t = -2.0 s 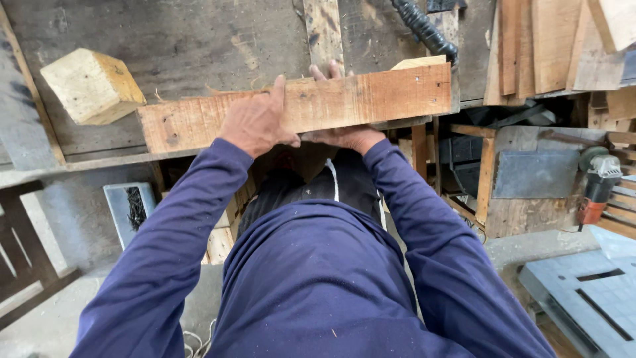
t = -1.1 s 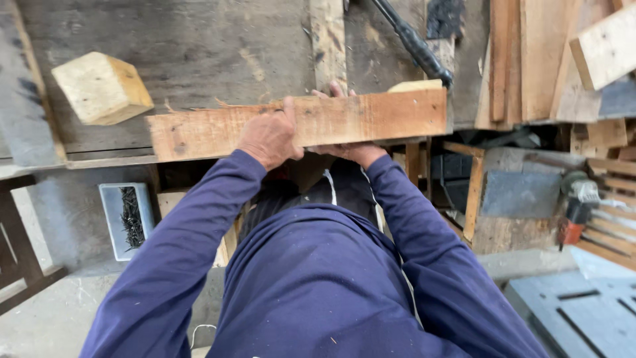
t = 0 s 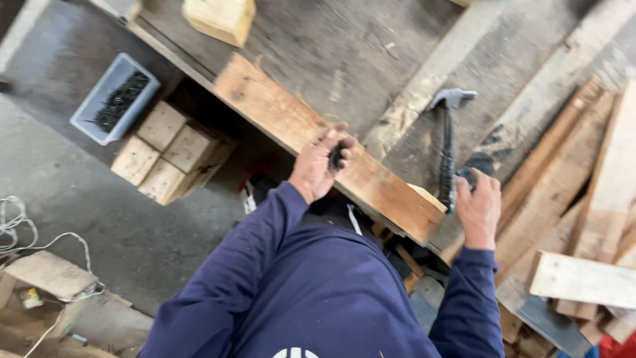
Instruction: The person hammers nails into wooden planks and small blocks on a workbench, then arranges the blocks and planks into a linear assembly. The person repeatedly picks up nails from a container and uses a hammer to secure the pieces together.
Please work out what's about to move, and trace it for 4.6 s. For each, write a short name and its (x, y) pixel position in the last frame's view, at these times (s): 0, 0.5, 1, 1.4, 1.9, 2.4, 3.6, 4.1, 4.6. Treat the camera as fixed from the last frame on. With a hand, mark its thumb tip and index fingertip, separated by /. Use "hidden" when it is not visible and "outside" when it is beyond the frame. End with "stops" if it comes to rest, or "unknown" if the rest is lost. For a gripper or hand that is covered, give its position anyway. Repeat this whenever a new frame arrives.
claw hammer with black grip: (448, 144) (448, 144) (419, 187) (335, 219) (334, 219) (347, 230) (342, 220) (347, 221) (341, 215)
bunch of dark nails: (337, 156) (339, 156) (323, 143) (328, 148) (341, 150) (337, 154) (346, 114) (342, 110) (339, 107)
left hand: (332, 133)/(342, 130) (337, 144)/(342, 142) (328, 138)/(333, 136) (334, 139)/(335, 140) (351, 162)/(353, 156) (347, 168)/(351, 160) (356, 112)/(356, 111) (358, 107)/(352, 109) (348, 105)/(348, 103)
right hand: (458, 175)/(470, 167) (440, 182)/(456, 171) (393, 225)/(397, 221) (303, 246)/(304, 249) (301, 242)/(300, 244) (307, 260)/(309, 255) (322, 252)/(320, 254) (329, 249)/(322, 254) (327, 241)/(322, 247)

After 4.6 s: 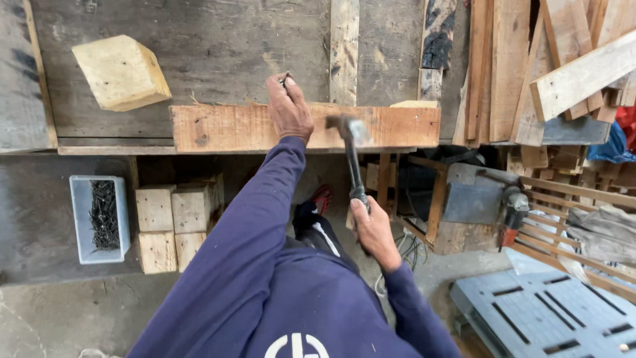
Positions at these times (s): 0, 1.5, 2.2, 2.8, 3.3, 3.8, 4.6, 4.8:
claw hammer with black grip: (354, 169) (368, 158) (366, 182) (326, 180) (350, 177) (357, 178) (531, 234) (449, 231)
bunch of dark nails: (284, 82) (290, 91) (283, 123) (286, 121) (267, 82) stops
left hand: (290, 74)/(289, 73) (301, 82)/(300, 88) (301, 123)/(298, 118) (307, 134)/(311, 123) (285, 87)/(270, 94) (288, 87)/(272, 102) (291, 82)/(276, 97) (289, 85)/(276, 97)
right hand: (355, 196)/(355, 204) (357, 197)/(352, 206) (342, 215)/(339, 219) (326, 223)/(325, 226) (349, 219)/(347, 221) (371, 216)/(363, 220) (475, 254)/(451, 219) (380, 226)/(378, 216)

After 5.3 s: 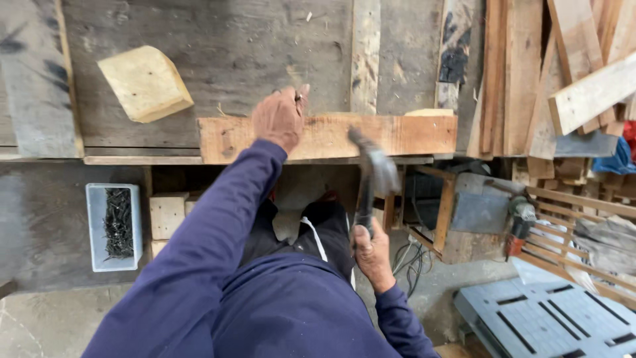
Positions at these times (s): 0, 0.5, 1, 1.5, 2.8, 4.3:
claw hammer with black grip: (367, 189) (328, 57) (323, 55) stops
reddish wooden plank: (329, 137) (329, 137) (329, 137) (336, 122) (331, 130) (335, 130)
pale wooden block: (144, 85) (144, 85) (144, 85) (183, 103) (217, 111) (234, 107)
left hand: (307, 90)/(295, 103) (253, 114)/(263, 117) (200, 107)/(121, 124) (224, 131)/(162, 124) (214, 141)/(208, 136) (212, 163)/(207, 101)
right hand: (358, 224)/(356, 227) (356, 101)/(366, 86) (311, 181)/(301, 182) (304, 129)/(288, 143) (238, 150)/(220, 142) (230, 157)/(237, 124)

